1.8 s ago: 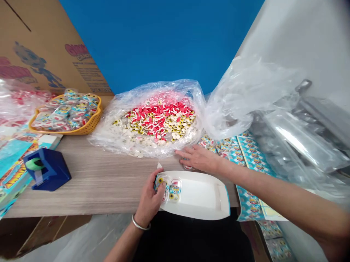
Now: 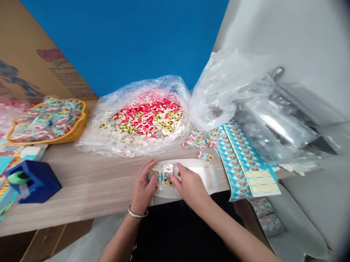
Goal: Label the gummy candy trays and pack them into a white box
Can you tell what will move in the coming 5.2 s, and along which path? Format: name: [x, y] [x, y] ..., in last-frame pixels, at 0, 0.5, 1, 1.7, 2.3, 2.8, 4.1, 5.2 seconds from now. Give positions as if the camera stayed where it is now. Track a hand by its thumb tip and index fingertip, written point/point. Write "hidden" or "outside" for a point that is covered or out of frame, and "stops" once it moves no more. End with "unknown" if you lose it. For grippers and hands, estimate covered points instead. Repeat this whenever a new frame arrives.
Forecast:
clear gummy candy tray: [205, 156] [205, 154] [199, 138] [169, 177] [174, 171] stops
clear gummy candy tray: hidden hidden hidden hidden hidden [215, 134] [221, 138] [189, 169]
left hand: [156, 172]/[157, 163] [157, 171]/[157, 164] [157, 170]/[157, 163] [157, 173]/[160, 165] [164, 179]/[171, 168] [174, 173]/[181, 163] stops
right hand: [176, 172]/[178, 167] [207, 156]/[209, 156] [193, 132]/[197, 136] [170, 177]/[177, 180] [187, 163]/[185, 163] [213, 135]/[219, 134] [216, 139]/[219, 139] [190, 171]/[192, 165]

